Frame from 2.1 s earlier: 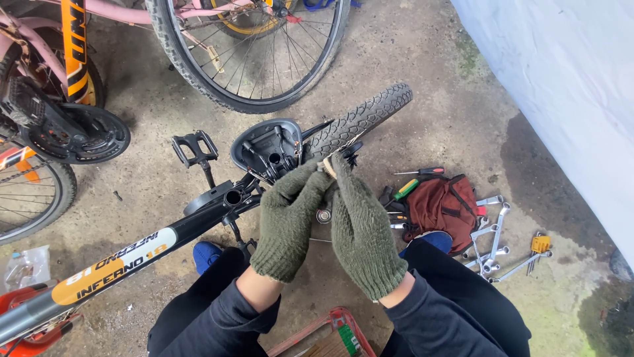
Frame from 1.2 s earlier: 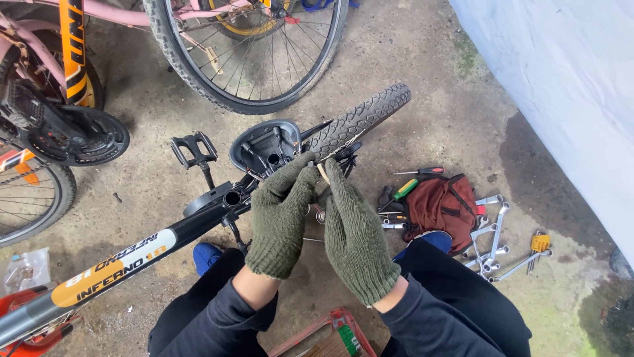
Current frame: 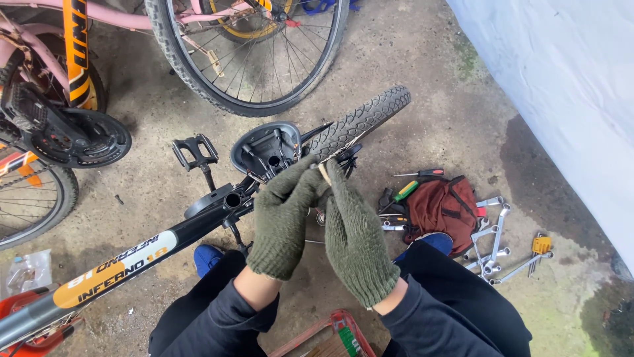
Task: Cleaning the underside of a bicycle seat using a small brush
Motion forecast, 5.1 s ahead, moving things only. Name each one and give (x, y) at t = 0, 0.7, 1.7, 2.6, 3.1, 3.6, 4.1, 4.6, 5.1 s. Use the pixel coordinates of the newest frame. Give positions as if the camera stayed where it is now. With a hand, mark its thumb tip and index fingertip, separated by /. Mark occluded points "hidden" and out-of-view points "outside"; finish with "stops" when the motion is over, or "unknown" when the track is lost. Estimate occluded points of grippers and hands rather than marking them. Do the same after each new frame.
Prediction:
left hand: (317, 180)/(314, 157) (313, 173)/(311, 159) (327, 183)/(325, 167) (314, 180)/(313, 157) (325, 186)/(324, 165) (318, 182)/(319, 160) (307, 170)/(313, 159) (312, 168)/(317, 160) (318, 179)/(324, 152)
right hand: (330, 212)/(331, 165) (328, 214)/(328, 170) (336, 201)/(337, 156) (331, 213)/(331, 167) (338, 203)/(336, 163) (332, 204)/(331, 162) (328, 207)/(324, 169) (329, 207)/(323, 166) (339, 198)/(332, 161)

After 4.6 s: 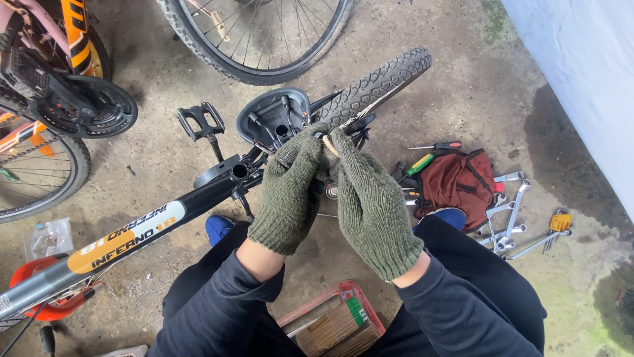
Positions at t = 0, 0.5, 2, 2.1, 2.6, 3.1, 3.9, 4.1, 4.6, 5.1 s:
cream toothbrush: (332, 148) (340, 143) (343, 144) (345, 144) (347, 146) (345, 143) (335, 152) (335, 149) stops
left hand: (322, 140)/(328, 131) (329, 152)/(336, 123) (329, 151)/(336, 127) (325, 148)/(337, 128) (324, 147)/(338, 134) (328, 157)/(331, 130) (315, 144)/(320, 123) (312, 143)/(317, 120) (316, 145)/(322, 123) (321, 150)/(325, 127)
right hand: (340, 182)/(334, 138) (352, 172)/(345, 132) (354, 170)/(345, 133) (353, 169)/(344, 132) (352, 171)/(346, 137) (357, 173)/(346, 132) (336, 183)/(331, 137) (340, 177)/(336, 137) (344, 178)/(338, 141) (344, 176)/(341, 138)

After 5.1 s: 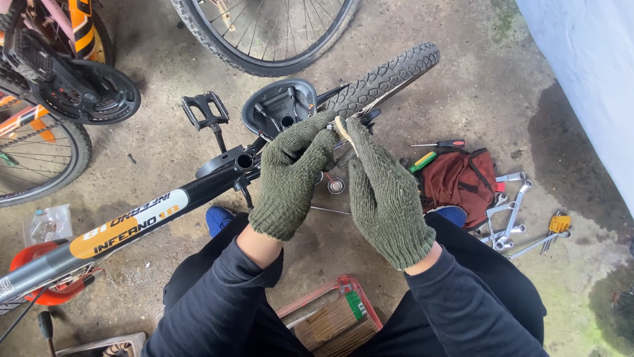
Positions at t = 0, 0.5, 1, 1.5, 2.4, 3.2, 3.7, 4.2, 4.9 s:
cream toothbrush: (348, 138) (346, 143) (348, 138) (352, 140) (352, 140) (362, 156) (362, 152) (364, 154) (362, 134)
small metal nut: (332, 126) (330, 125) (326, 117) (333, 127) hidden (342, 131) (338, 134) (345, 136) (347, 127)
left hand: (330, 141)/(334, 118) (328, 139)/(332, 118) (328, 126)/(330, 107) (335, 134)/(335, 114) (333, 129)/(339, 123) (340, 150)/(344, 119) (344, 149)/(339, 125) (344, 154)/(348, 124) (350, 144)/(342, 124)
right hand: (352, 168)/(351, 129) (347, 176)/(350, 135) (352, 169)/(350, 127) (354, 168)/(354, 130) (361, 173)/(352, 128) (374, 164)/(346, 138) (371, 168)/(350, 133) (376, 164)/(356, 135) (363, 161)/(362, 122)

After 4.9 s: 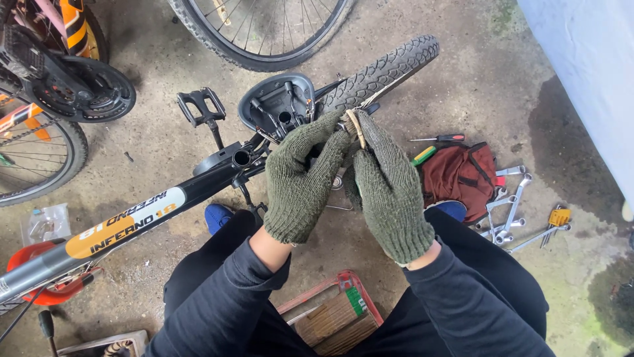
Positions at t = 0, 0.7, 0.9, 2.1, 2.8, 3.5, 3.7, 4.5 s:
cream toothbrush: (359, 132) (345, 140) (345, 136) (340, 134) (349, 131) (335, 135) (346, 129) (343, 130)
small metal nut: (343, 125) (327, 121) (330, 126) hidden hidden hidden hidden hidden
left hand: (346, 142)/(338, 121) (330, 130)/(333, 118) (341, 132)/(344, 131) (328, 120)/(337, 136) (340, 133)/(345, 131) (322, 127)/(335, 129) (339, 135)/(347, 134) (334, 129)/(343, 127)
right hand: (360, 159)/(358, 120) (345, 178)/(350, 129) (347, 175)/(351, 129) (338, 172)/(346, 126) (348, 168)/(356, 122) (318, 179)/(332, 141) (330, 164)/(342, 133) (343, 167)/(350, 122)

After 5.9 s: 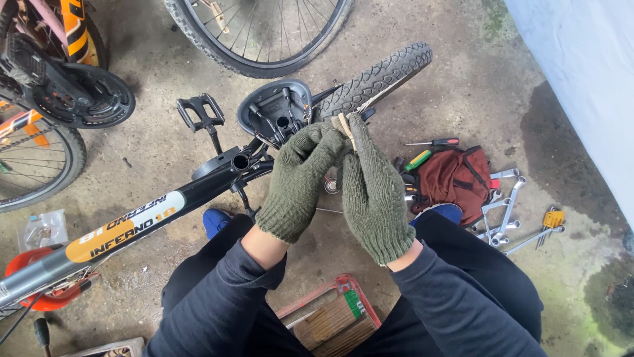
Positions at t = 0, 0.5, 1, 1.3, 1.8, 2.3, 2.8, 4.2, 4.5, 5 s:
left hand: (346, 135)/(344, 145) (339, 136)/(337, 143) (345, 134)/(339, 137) (330, 128)/(329, 134) (330, 125)/(330, 134) (344, 134)/(348, 148) (327, 125)/(329, 130) (320, 123)/(326, 121) (325, 127)/(329, 124) (331, 124)/(336, 129)
right hand: (349, 165)/(356, 121) (350, 166)/(352, 123) (351, 164)/(354, 125) (341, 171)/(344, 128) (331, 170)/(341, 135) (346, 169)/(352, 119) (325, 170)/(341, 120) (342, 173)/(346, 127) (341, 174)/(343, 126) (340, 168)/(344, 121)

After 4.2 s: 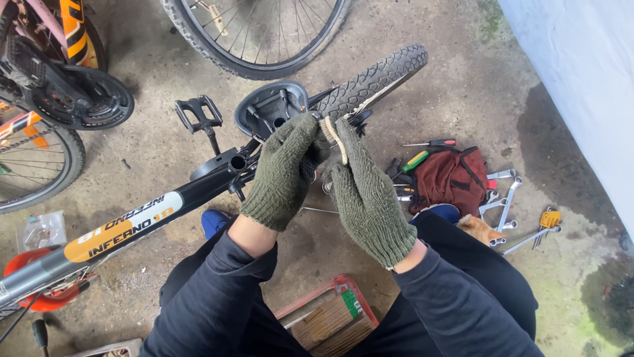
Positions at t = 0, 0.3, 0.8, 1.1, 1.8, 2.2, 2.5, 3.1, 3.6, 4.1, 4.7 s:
left hand: (314, 126)/(321, 124) (319, 130)/(324, 127) (325, 127)/(330, 132) (329, 130)/(334, 135) (335, 132)/(339, 151) (324, 122)/(325, 136) (328, 130)/(329, 135) (304, 123)/(305, 129) (320, 130)/(316, 126) (331, 135)/(327, 121) (333, 137)/(333, 123)
right hand: (336, 175)/(340, 129) (335, 175)/(337, 128) (335, 170)/(338, 124) (328, 159)/(343, 121) (338, 170)/(345, 126) (329, 177)/(338, 131) (336, 173)/(341, 128) (330, 173)/(335, 129) (339, 172)/(338, 127) (340, 172)/(346, 126) (333, 173)/(343, 127)

